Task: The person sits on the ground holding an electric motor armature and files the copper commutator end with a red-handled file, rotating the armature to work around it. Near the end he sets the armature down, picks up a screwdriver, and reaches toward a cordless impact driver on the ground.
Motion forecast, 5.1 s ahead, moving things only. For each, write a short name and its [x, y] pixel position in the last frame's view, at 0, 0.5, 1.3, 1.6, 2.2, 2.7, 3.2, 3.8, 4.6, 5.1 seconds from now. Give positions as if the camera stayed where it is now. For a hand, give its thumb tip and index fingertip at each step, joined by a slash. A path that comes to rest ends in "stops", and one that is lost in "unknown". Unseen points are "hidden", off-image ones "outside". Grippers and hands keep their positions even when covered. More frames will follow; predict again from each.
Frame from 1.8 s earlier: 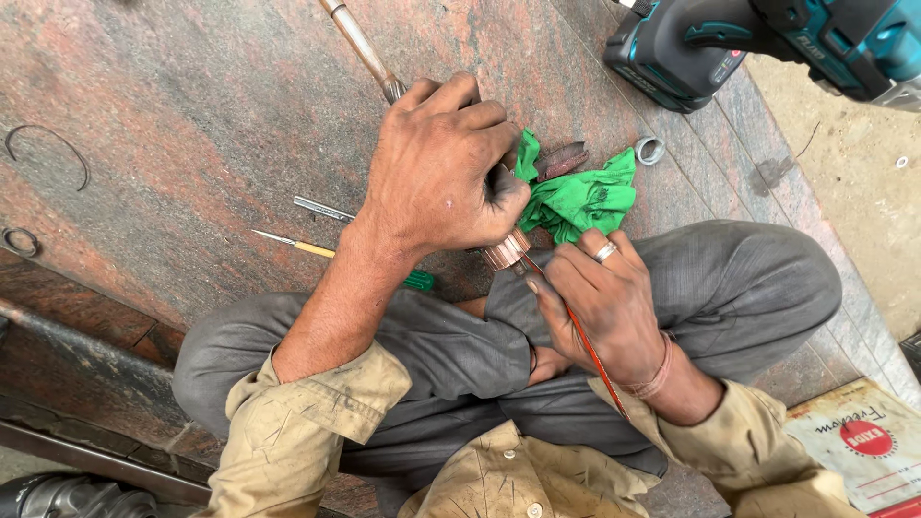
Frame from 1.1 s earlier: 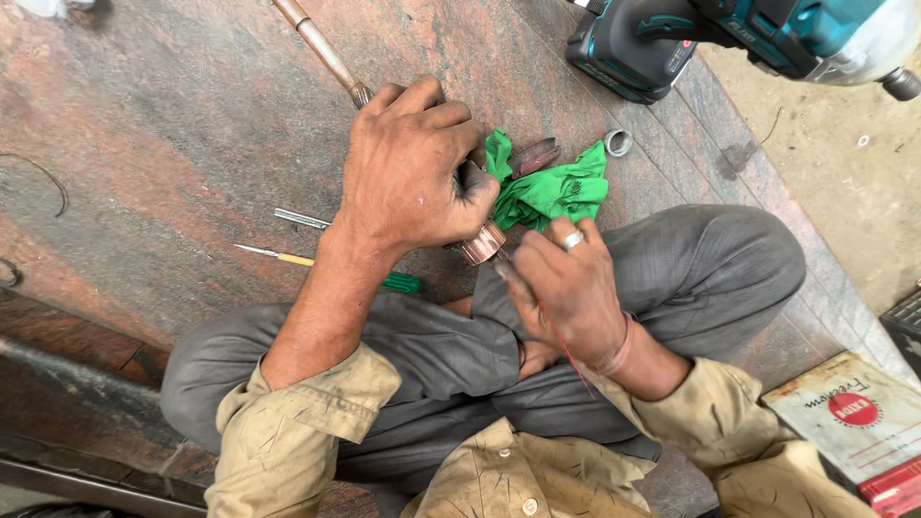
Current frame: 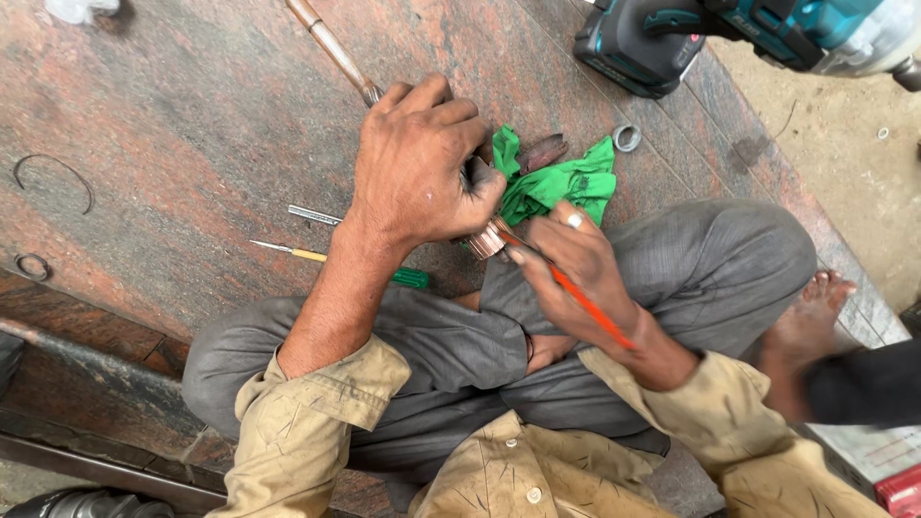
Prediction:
thin red file blade: [568, 286] [555, 298] [589, 297] [578, 300] [557, 314] [559, 318] [557, 308] [594, 291] [570, 303] [572, 320]
right hand: [514, 251]/[534, 258] [508, 258]/[528, 259] [539, 256]/[558, 263] [527, 265]/[547, 267] [519, 265]/[541, 271] [520, 264]/[544, 270] [523, 257]/[541, 259] [537, 259]/[559, 265] [518, 268]/[537, 267] [522, 288]/[535, 286]

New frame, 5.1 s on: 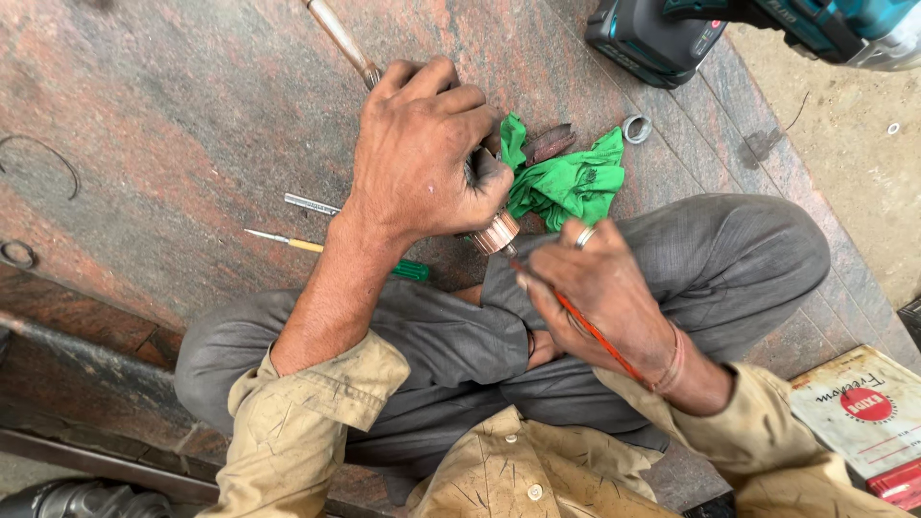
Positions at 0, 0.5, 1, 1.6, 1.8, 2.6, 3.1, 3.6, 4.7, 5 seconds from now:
motor armature with copper commutator: [433, 152] [432, 155] [433, 156] [428, 154] [425, 152] [425, 153] [425, 152] [425, 153] [420, 142] [413, 136]
thin red file blade: [577, 317] [599, 297] [568, 326] [562, 303] [543, 286] [559, 285] [569, 289] [559, 287] [533, 284] [531, 289]
left hand: [491, 170]/[473, 144] [487, 171]/[476, 142] [491, 168]/[474, 144] [486, 163]/[475, 145] [486, 161]/[469, 142] [486, 157]/[471, 143] [489, 163]/[472, 144] [493, 163]/[471, 143] [482, 144]/[467, 139] [467, 131]/[459, 132]
right hand: [527, 283]/[540, 281] [535, 263]/[557, 268] [526, 273]/[544, 273] [516, 254]/[530, 256] [502, 232]/[519, 237] [509, 240]/[524, 242] [517, 247]/[530, 245] [512, 244]/[525, 243] [503, 241]/[512, 240] [496, 234]/[508, 237]

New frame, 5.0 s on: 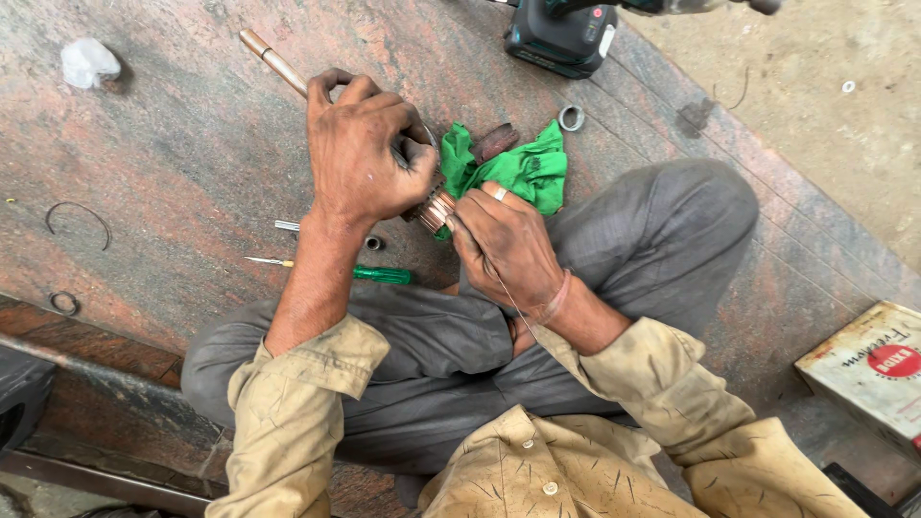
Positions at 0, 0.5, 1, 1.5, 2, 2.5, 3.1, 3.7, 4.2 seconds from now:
motor armature with copper commutator: [371, 154] [369, 140] [375, 148] [387, 145] [405, 157] stops
thin red file blade: [494, 270] [504, 219] [498, 220] [541, 232] [568, 249] [544, 261] [535, 281] stops
left hand: [416, 143]/[410, 145] [424, 118]/[416, 111] [426, 127]/[419, 117] [441, 135]/[423, 121] [459, 152]/[438, 135] [466, 158]/[447, 138] [459, 159]/[437, 143] [464, 152]/[440, 140] [461, 151]/[440, 140]
right hand: [454, 226]/[464, 227] [445, 188]/[456, 187] [441, 187]/[444, 177] [487, 205]/[504, 203] [508, 223]/[532, 222] [503, 233]/[511, 234] [492, 240]/[499, 237] [497, 238]/[506, 239] [500, 237]/[509, 239]

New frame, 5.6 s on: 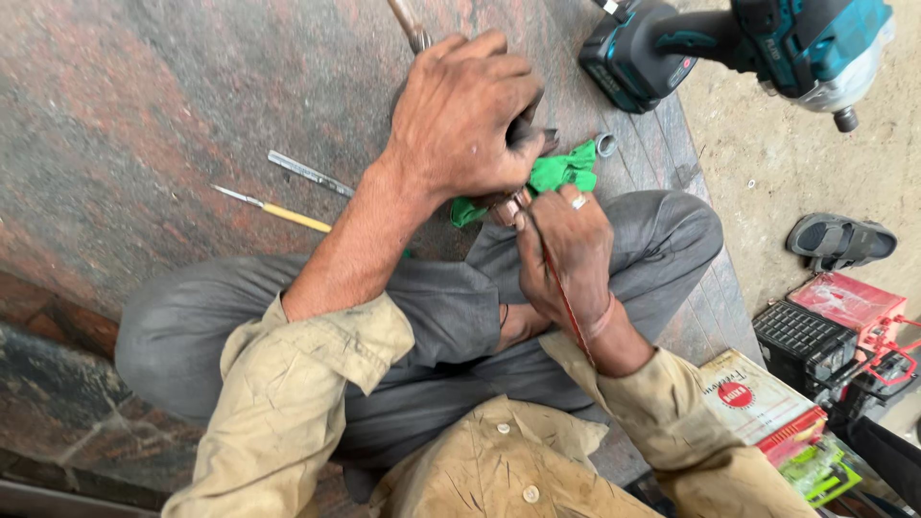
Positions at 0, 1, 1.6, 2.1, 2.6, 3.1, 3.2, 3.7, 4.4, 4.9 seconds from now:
thin red file blade: [561, 289] [569, 288] [565, 282] [561, 286] [548, 276] [561, 301] [562, 302] [552, 294] [563, 305] [585, 283]
left hand: [534, 141]/[511, 114] [533, 136]/[514, 111] [525, 133]/[508, 112] [527, 128]/[513, 105] [519, 135]/[509, 107] [525, 143]/[514, 118] [525, 139]/[507, 123] [515, 137]/[503, 117] [520, 147]/[500, 118] [495, 157]/[497, 129]
right hand: [525, 224]/[538, 234] [529, 229]/[543, 238] [522, 216]/[535, 229] [515, 223]/[526, 226] [511, 226]/[516, 221] [524, 247]/[541, 244] [527, 250]/[543, 245] [513, 237]/[529, 229] [525, 254]/[540, 252] [543, 230]/[547, 238]

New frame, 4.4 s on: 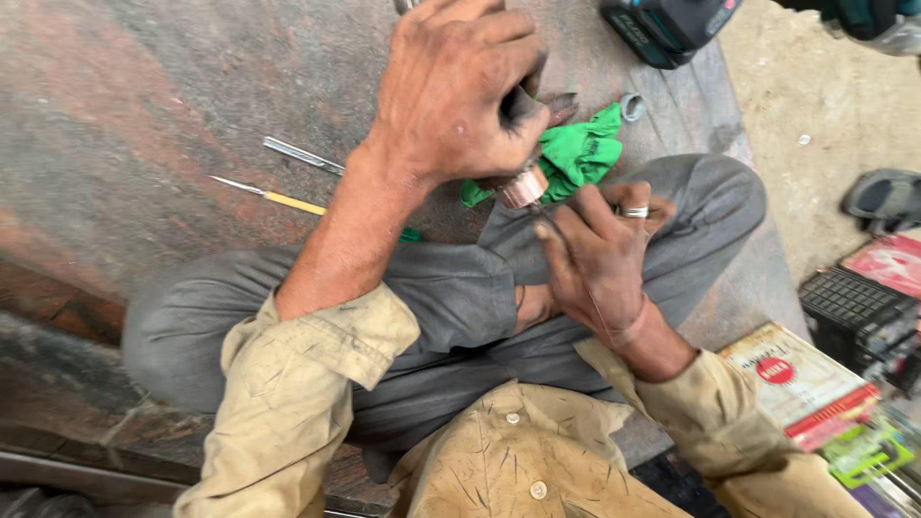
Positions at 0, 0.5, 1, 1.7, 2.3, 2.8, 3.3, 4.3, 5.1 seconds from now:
motor armature with copper commutator: [463, 95] [461, 105] [460, 113] [455, 82] [485, 102] [479, 83] [465, 70] [456, 83] [464, 92]
thin red file blade: [584, 285] [609, 261] [603, 244] [602, 282] [600, 309] [574, 298] [604, 316] [555, 186] [588, 210]
left hand: [533, 114]/[509, 82] [505, 127]/[505, 95] [519, 156]/[521, 91] [543, 52]/outside [586, 56]/outside [564, 53]/[555, 2] [523, 50]/[515, 25] [525, 87]/[507, 54] [550, 109]/[517, 77]
right hand: [542, 232]/[559, 229] [561, 205]/[567, 213] [587, 194]/[554, 180] [592, 240]/[565, 208] [590, 266]/[587, 216] [516, 267]/[535, 263] [564, 412]/[575, 251] [561, 214]/[571, 166] [566, 205]/[575, 185]

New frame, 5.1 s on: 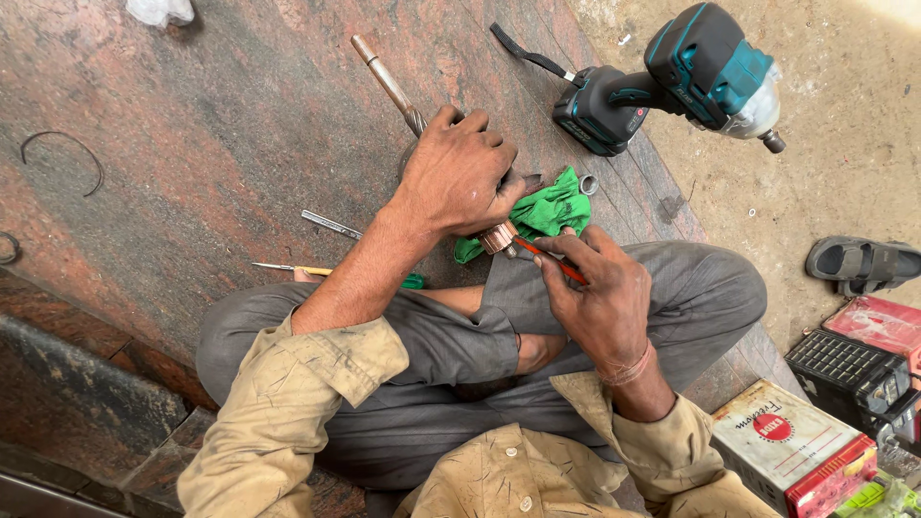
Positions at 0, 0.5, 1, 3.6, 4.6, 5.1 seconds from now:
motor armature with copper commutator: [455, 178] [455, 176] [449, 173] [423, 155] stops
thin red file blade: [555, 262] [537, 267] [532, 254] [532, 209] [520, 206] [519, 207]
green-handled screwdriver with yellow sleeve: [325, 272] [325, 272] [325, 272] hidden outside outside
left hand: [521, 189]/[495, 168] [526, 181]/[491, 163] [512, 176]/[484, 162] [380, 59]/[385, 15] outside outside
right hand: [538, 259]/[543, 242] [521, 254]/[524, 243] [525, 259]/[523, 245] [529, 202]/[540, 169] [514, 210]/[522, 198] [512, 209]/[522, 200]

